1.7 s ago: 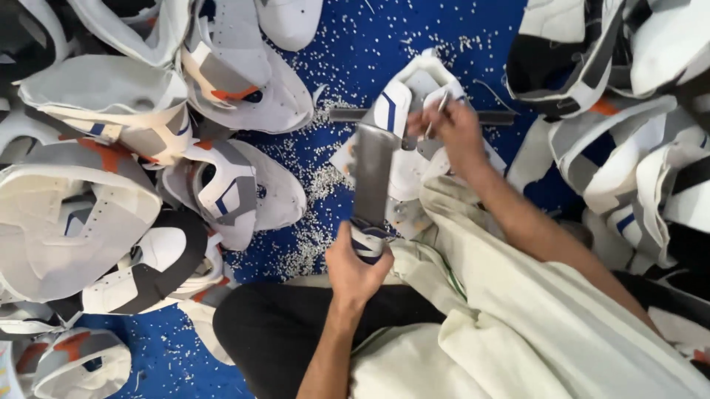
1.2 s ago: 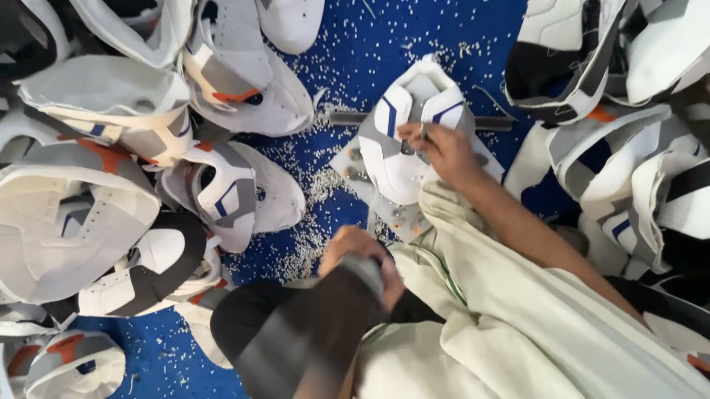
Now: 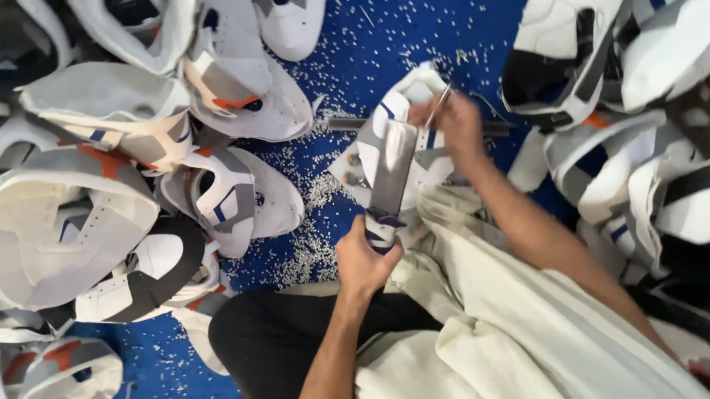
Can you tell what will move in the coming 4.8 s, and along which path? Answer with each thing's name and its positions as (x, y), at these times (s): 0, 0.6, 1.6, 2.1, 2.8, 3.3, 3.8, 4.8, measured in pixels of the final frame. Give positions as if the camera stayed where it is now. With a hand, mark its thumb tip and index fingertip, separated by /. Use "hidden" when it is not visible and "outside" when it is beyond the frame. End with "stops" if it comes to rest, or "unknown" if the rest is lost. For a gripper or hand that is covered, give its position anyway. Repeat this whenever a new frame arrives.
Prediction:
flat metal striking bar with wrapped handle: (390, 183) (379, 186) (303, 251) (362, 196) (362, 194) (367, 190) (356, 192) (361, 175)
thin metal hole punch: (439, 105) (444, 83) (394, 132) hidden hidden (402, 122) (414, 94) (395, 121)
left hand: (398, 237)/(377, 224) (396, 240)/(370, 234) (366, 290)/(329, 273) (379, 248)/(356, 234) (379, 245)/(359, 236) (381, 242)/(361, 230) (376, 239)/(356, 231) (374, 214)/(351, 195)
right hand: (426, 102)/(422, 112) (445, 69)/(435, 79) (389, 134)/(380, 133) (396, 150)/(385, 143) (396, 142)/(390, 137) (399, 135)/(388, 122) (402, 100)/(399, 104) (385, 115)/(384, 109)

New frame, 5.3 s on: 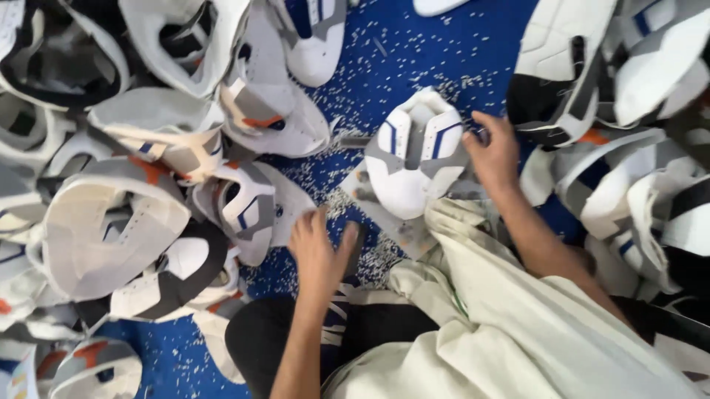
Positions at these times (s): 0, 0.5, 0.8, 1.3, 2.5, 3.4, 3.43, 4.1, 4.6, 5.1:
flat metal striking bar with wrapped handle: (344, 277) (344, 277) (344, 277) (344, 277) (344, 277) (344, 277) (344, 277) (344, 277) (344, 277) (351, 242)
thin metal hole punch: (479, 133) (485, 143) (491, 153) (473, 56) (508, 164) hidden hidden hidden (475, 138) (435, 150)
black and white shoe upper: (560, 72) (560, 72) (421, 163) (428, 74) (429, 149) (432, 137) (433, 134) (424, 137) (425, 149) (425, 149)
left hand: (350, 230)/(324, 205) (275, 183)/(270, 172) (379, 202)/(327, 160) (401, 108)/(414, 72) (380, 171)/(366, 149) (424, 205)/(404, 155) (424, 199)/(412, 152) (397, 190)/(415, 180) (399, 246)/(404, 217) (362, 299)/(339, 261)
right hand: (468, 133)/(473, 115) (570, 80)/(631, 46) (475, 150)/(464, 130) (467, 75)/(458, 40) (483, 173)/(492, 154) (480, 156)/(482, 111) (478, 151)/(477, 108) (462, 192)/(438, 165) (460, 151)/(453, 145) (428, 156)/(427, 156)

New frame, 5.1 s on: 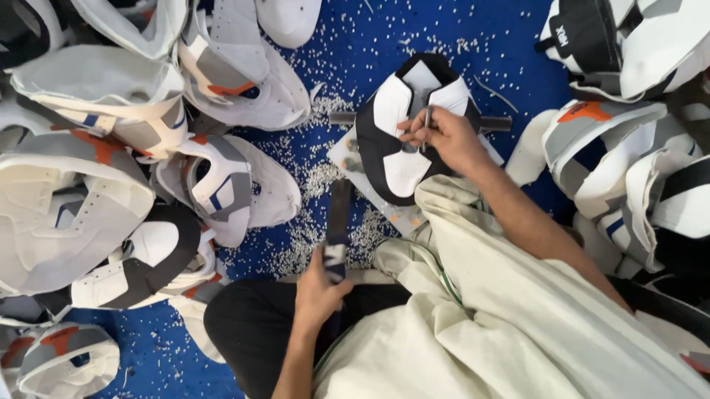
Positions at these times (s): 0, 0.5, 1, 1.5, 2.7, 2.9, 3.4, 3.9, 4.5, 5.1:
flat metal striking bar with wrapped handle: (337, 231) (299, 292) (347, 187) (399, 179) (392, 165) (339, 289) (408, 167) (405, 156) (261, 341) (339, 197)
thin metal hole punch: (426, 126) (423, 140) (431, 117) hidden (444, 101) (443, 97) (463, 73) (452, 84) (403, 120) (403, 115)
left hand: (348, 284)/(324, 245) (383, 309)/(343, 262) (382, 245)/(355, 238) (399, 236)/(378, 222) (403, 234)/(377, 226) (408, 247)/(376, 236) (406, 236)/(381, 224) (406, 213)/(384, 202) (375, 309)/(327, 287) (379, 251)/(349, 245)
right hand: (419, 132)/(417, 132) (414, 145)/(404, 136) (429, 112)/(422, 116) (429, 145)/(415, 138) (442, 95)/(435, 99) (440, 89)/(433, 95) (465, 61)/(452, 71) (445, 86)/(439, 93) (397, 119)/(390, 122) (397, 113)/(393, 116)

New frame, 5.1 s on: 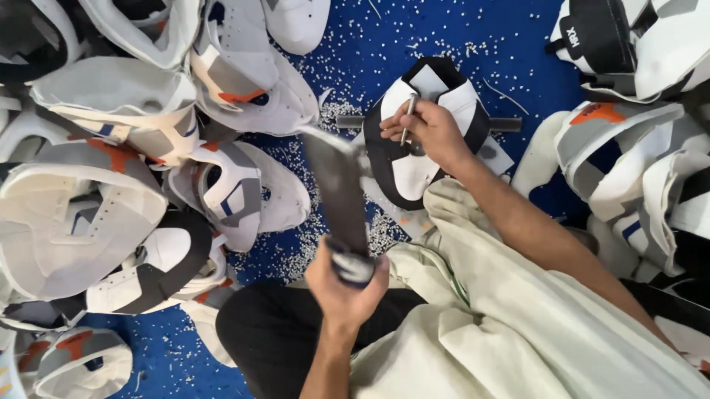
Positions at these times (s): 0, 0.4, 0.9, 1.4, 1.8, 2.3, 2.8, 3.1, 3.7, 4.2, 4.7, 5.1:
flat metal striking bar with wrapped handle: (342, 205) (382, 183) (375, 197) (384, 180) (344, 257) (285, 277) (363, 215) (351, 252) stops
thin metal hole punch: (408, 117) (408, 122) (407, 128) (409, 125) (415, 91) (417, 76) (501, 66) (505, 105) (503, 134) (499, 184) hidden hidden
black and white shoe upper: hidden hidden hidden hidden hidden hidden hidden hidden hidden (423, 133) (422, 164) (427, 46)
left hand: (384, 256)/(353, 250) (390, 229)/(368, 220) (390, 233)/(364, 213) (391, 223)/(370, 210) (391, 229)/(360, 221) (384, 255)/(339, 230) (359, 279)/(324, 264) (334, 216)/(301, 201) (295, 171)/(295, 167) (428, 191)/(376, 161) (386, 171)/(381, 143) (386, 93)/(400, 59)
right hand: (402, 116)/(398, 118) (406, 145)/(394, 137) (402, 133)/(400, 131) (404, 127)/(393, 118) (410, 88)/(407, 90) (409, 72)/(408, 76) (511, 51)/(495, 55) (488, 109)/(486, 99) outside (465, 181)/(453, 156) (454, 150)/(455, 130) (470, 60)/(455, 31)

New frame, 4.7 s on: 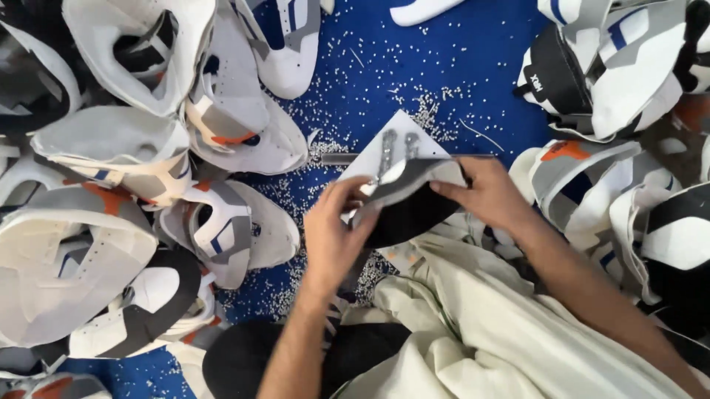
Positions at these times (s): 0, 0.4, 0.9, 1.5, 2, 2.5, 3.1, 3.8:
flat metal striking bar with wrapped handle: (346, 290) (346, 290) (346, 290) (346, 290) (340, 273) (329, 287) (379, 224) (374, 224)
thin metal hole punch: hidden hidden hidden hidden (434, 145) (401, 164) hidden hidden
black and white shoe upper: (405, 199) (405, 94) (399, 165) (397, 166) stops
left hand: (373, 205)/(368, 179) (371, 133)/(382, 104) (378, 214)/(402, 203) (388, 246)/(403, 211) (347, 317)/(322, 275) (349, 345)/(316, 314) (393, 276)/(371, 258) (390, 272)/(370, 256)
right hand: (436, 183)/(437, 164) (446, 102)/(431, 77) (441, 220)/(419, 192) (438, 220)/(420, 191) (422, 157)/(415, 154) (394, 172)/(393, 173) (410, 192)/(393, 178) (406, 182)/(391, 172)

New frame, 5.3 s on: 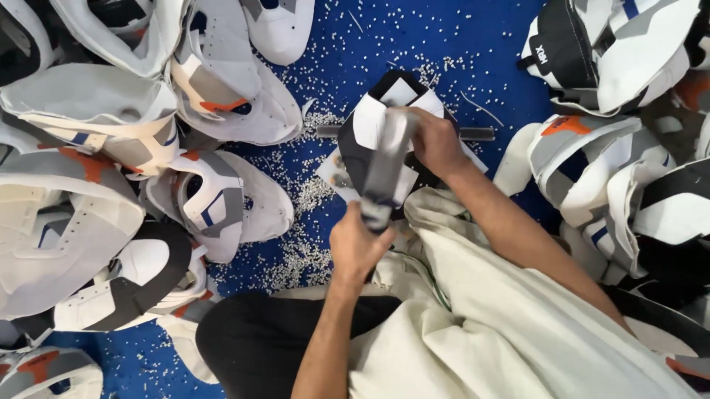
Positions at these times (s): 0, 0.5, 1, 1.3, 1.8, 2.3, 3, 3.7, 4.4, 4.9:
flat metal striking bar with wrapped handle: (386, 168) (312, 334) (324, 216) (258, 333) (323, 207) (364, 193) (338, 201) (336, 240) (352, 177) (325, 257)
thin metal hole punch: hidden (424, 92) (381, 130) (382, 143) (390, 118) (389, 115) (388, 110) (380, 119) (378, 108) (460, 112)
left hand: (391, 227)/(365, 212) (388, 255)/(359, 241) (356, 263)/(335, 262) (358, 315)/(311, 306) (361, 254)/(337, 250) (374, 247)/(352, 236) (374, 251)/(349, 242) (364, 238)/(340, 233) (364, 232)/(345, 216) (341, 189)/(314, 173)
right hand: (406, 120)/(397, 114) (416, 94)/(412, 97) (379, 127)/(374, 130) (378, 144)/(371, 146) (381, 129)/(376, 134) (383, 153)/(372, 146) (381, 109)/(378, 117) (378, 121)/(373, 125) (379, 108)/(371, 102) (450, 110)/(448, 101)

